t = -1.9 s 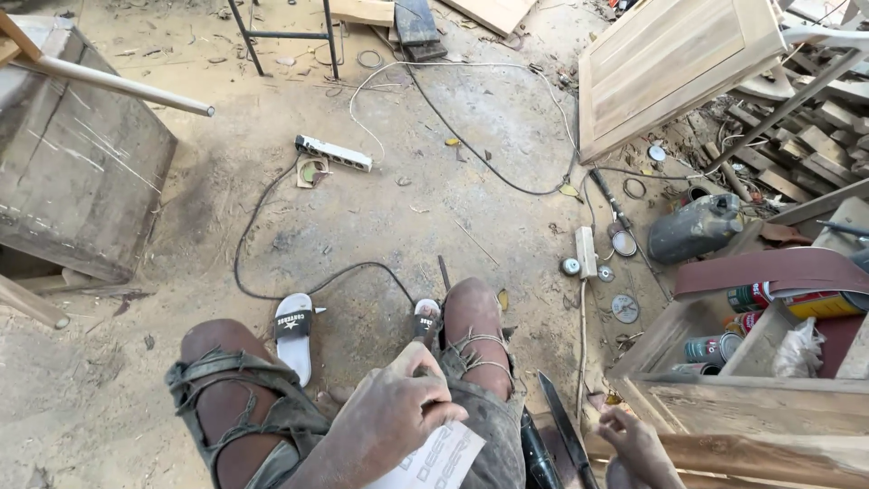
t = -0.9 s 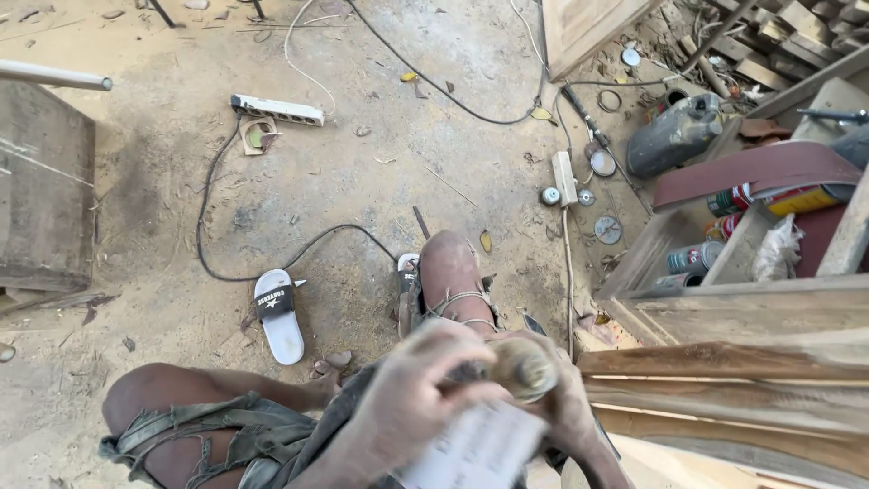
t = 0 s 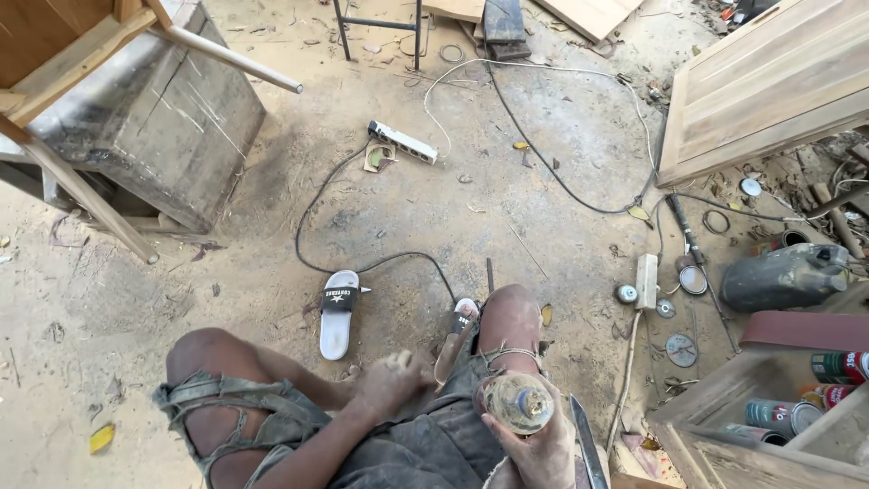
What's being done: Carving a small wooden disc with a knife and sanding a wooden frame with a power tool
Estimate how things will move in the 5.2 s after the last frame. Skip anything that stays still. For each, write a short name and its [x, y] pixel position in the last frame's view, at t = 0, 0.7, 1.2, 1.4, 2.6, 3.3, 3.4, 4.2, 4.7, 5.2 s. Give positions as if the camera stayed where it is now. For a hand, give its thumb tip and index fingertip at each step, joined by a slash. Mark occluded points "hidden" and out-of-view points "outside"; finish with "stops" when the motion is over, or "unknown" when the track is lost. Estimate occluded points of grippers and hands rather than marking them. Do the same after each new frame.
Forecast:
white-backed sandpaper sheet: [403, 381] [410, 352] [622, 471] [615, 479] [634, 450] [634, 460] [633, 462] [622, 480] [597, 456] [597, 456]
plastic glue bottle with blue cap: [516, 402] [521, 395] outside outside outside outside outside outside outside hidden
long black knife: outside outside outside outside outside outside outside [699, 408] [446, 261] [348, 309]
round sanding disc pad: [505, 477] [508, 474] outside outside outside outside outside outside [543, 402] [394, 348]
left hand: [414, 387]/[410, 367] [391, 350]/[391, 340] [601, 440]/[621, 444] [592, 451]/[602, 449] [611, 424]/[615, 422] [620, 423]/[632, 431] [622, 429]/[633, 438] [607, 470]/[611, 442] [441, 267]/[481, 271] [377, 332]/[365, 335]
right hand: [488, 421]/[531, 380] [494, 417]/[534, 386] outside outside outside outside outside outside/[701, 483] [499, 340]/[500, 333] [424, 316]/[415, 329]

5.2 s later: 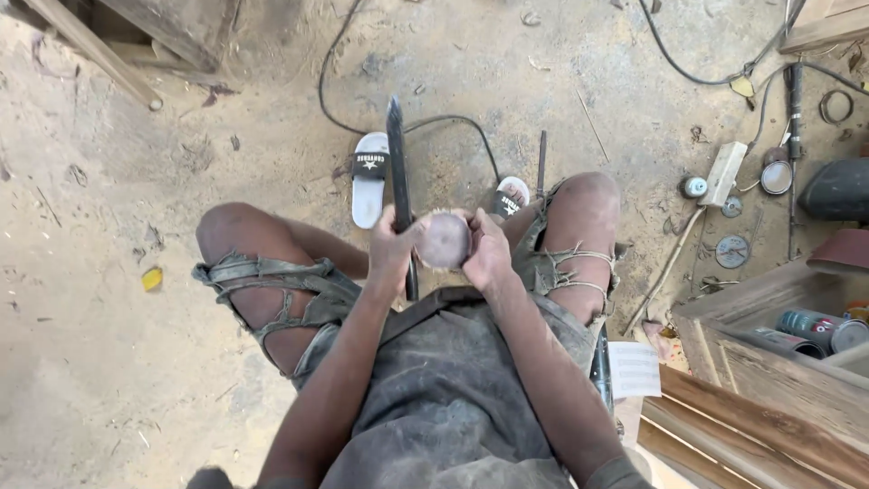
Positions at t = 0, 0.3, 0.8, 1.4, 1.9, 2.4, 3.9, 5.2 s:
long black knife: [401, 190] [402, 206] [440, 182] [423, 174] [430, 176] [442, 185] [462, 191] [440, 185]
round sanding disc pad: [444, 240] [447, 218] [464, 212] [458, 221] [456, 216] [469, 219] [475, 213] [465, 212]
left hand: [429, 221]/[415, 221] [427, 212]/[413, 221] [441, 212]/[436, 230] [430, 205]/[418, 214] [434, 205]/[425, 223] [461, 235]/[427, 222] [448, 218]/[442, 226] [443, 212]/[428, 224]
right hand: [481, 210]/[470, 223] [471, 207]/[451, 176] [495, 183]/[462, 186] [475, 203]/[466, 193] [477, 189]/[455, 174] [493, 187]/[473, 187] [486, 183]/[477, 181] [488, 191]/[477, 184]

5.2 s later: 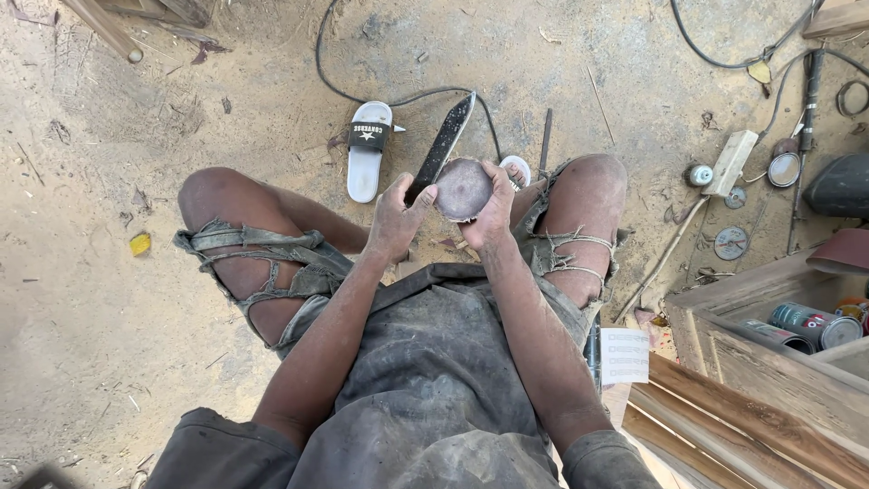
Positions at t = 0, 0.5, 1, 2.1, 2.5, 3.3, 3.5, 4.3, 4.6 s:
long black knife: [434, 159] [441, 163] [442, 163] [451, 170] [445, 160] stops
right hand: [486, 167]/[475, 159] [486, 169]/[476, 164] [485, 167]/[476, 164] [490, 180]/[495, 165] [493, 166]/[473, 156] [483, 167]/[464, 156] [481, 157]/[459, 157] [501, 161]/[482, 154] [500, 158]/[477, 149]

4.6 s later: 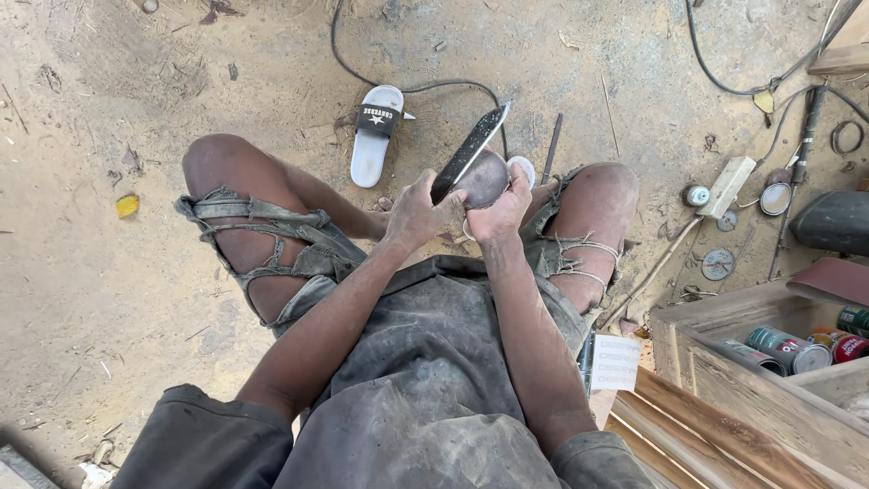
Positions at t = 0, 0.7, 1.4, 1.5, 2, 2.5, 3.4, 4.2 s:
long black knife: [463, 159] [474, 170] [483, 162] [480, 161] [477, 161] [474, 156] [465, 158] [450, 155]
round sanding disc pad: [482, 179] [489, 185] [499, 180] [500, 180] [498, 180] [498, 177] [483, 177] [488, 173]
left hand: [465, 195]/[439, 197] [466, 196]/[449, 209] [486, 203]/[457, 203] [491, 208]/[457, 202] [487, 203]/[458, 202] [489, 204]/[454, 199] [468, 188]/[451, 212] [455, 183]/[450, 200]
right hand: [517, 160]/[495, 149] [515, 164]/[490, 153] [562, 163]/[499, 146] [554, 160]/[504, 142] [535, 162]/[503, 146] [544, 166]/[515, 145] [502, 165]/[485, 143] [533, 177]/[493, 139]

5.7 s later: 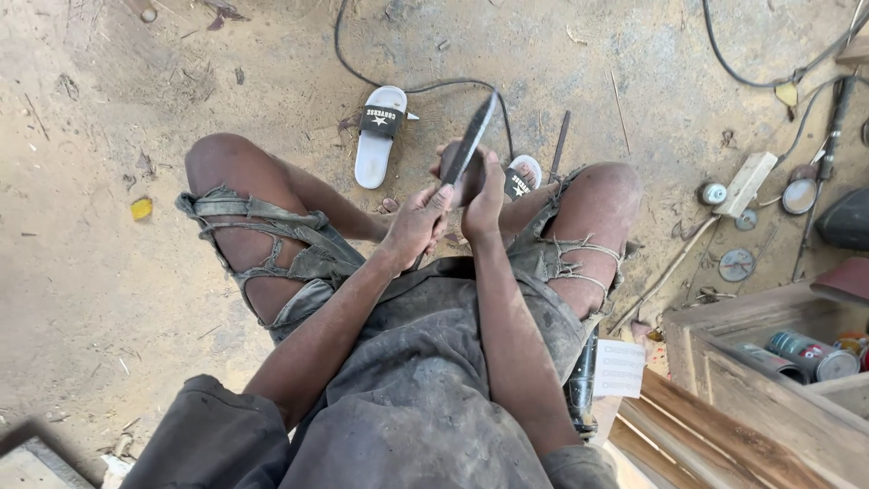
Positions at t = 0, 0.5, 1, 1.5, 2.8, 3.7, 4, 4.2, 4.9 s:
long black knife: [462, 158] [475, 161] [464, 158] [424, 158] [425, 96] [429, 129] [459, 141] [453, 139] [456, 133]
round sanding disc pad: [463, 174] [482, 184] [478, 173] [446, 163] [552, 132] [468, 195] [470, 200] [473, 189] [481, 181]
worn half-round sandpaper scrap: hidden hidden hidden [433, 183] [441, 132] hidden hidden hidden hidden
worn half-round sandpaper scrap: hidden hidden hidden hidden [553, 113] [454, 196] [460, 207] [466, 199] [479, 195]
left hand: [446, 188]/[446, 212] [458, 193]/[455, 214] [449, 192]/[444, 219] [419, 186]/[418, 212] [413, 157]/[416, 185] [436, 160]/[427, 181] [450, 174]/[440, 193] [445, 168]/[439, 190] [436, 161]/[440, 186]
right hand: [494, 156]/[454, 139] [491, 157]/[481, 162] [479, 142]/[479, 160] [445, 121]/[451, 145] [601, 104]/[539, 84] [476, 184]/[470, 172] [489, 171]/[482, 172] [505, 156]/[471, 147] [501, 151]/[491, 146]

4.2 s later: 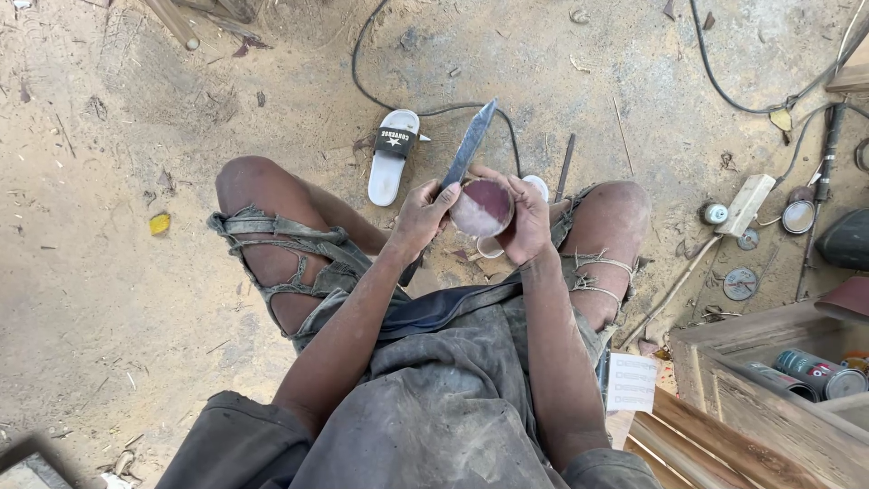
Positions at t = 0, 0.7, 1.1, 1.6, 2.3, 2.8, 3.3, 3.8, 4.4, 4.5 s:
long black knife: [463, 159] [467, 153] [478, 172] [472, 162] [472, 164] [463, 163] [466, 159] [473, 159] [543, 210] [509, 162]
round sanding disc pad: [482, 208] [491, 200] [491, 201] [489, 200] [489, 197] [484, 187] [480, 194] [482, 193] [524, 187] [513, 180]
worn half-round sandpaper scrap: [475, 217] [488, 214] [490, 213] [487, 213] [485, 211] [477, 201] [479, 206] [476, 206] [549, 286] [526, 232]
left hand: [455, 187]/[449, 207] [446, 179]/[450, 204] [465, 195]/[452, 212] [458, 187]/[448, 213] [464, 186]/[445, 207] [456, 185]/[448, 210] [465, 186]/[443, 200] [460, 185]/[446, 205] [514, 240]/[495, 273] [495, 211]/[483, 234]
right hand: [514, 176]/[480, 166] [510, 172]/[501, 166] [513, 178]/[508, 174] [511, 175]/[514, 179] [514, 176]/[500, 169] [525, 167]/[507, 156] [519, 169]/[489, 162] [517, 171]/[499, 167] [558, 162]/[511, 157] [562, 167]/[517, 155]

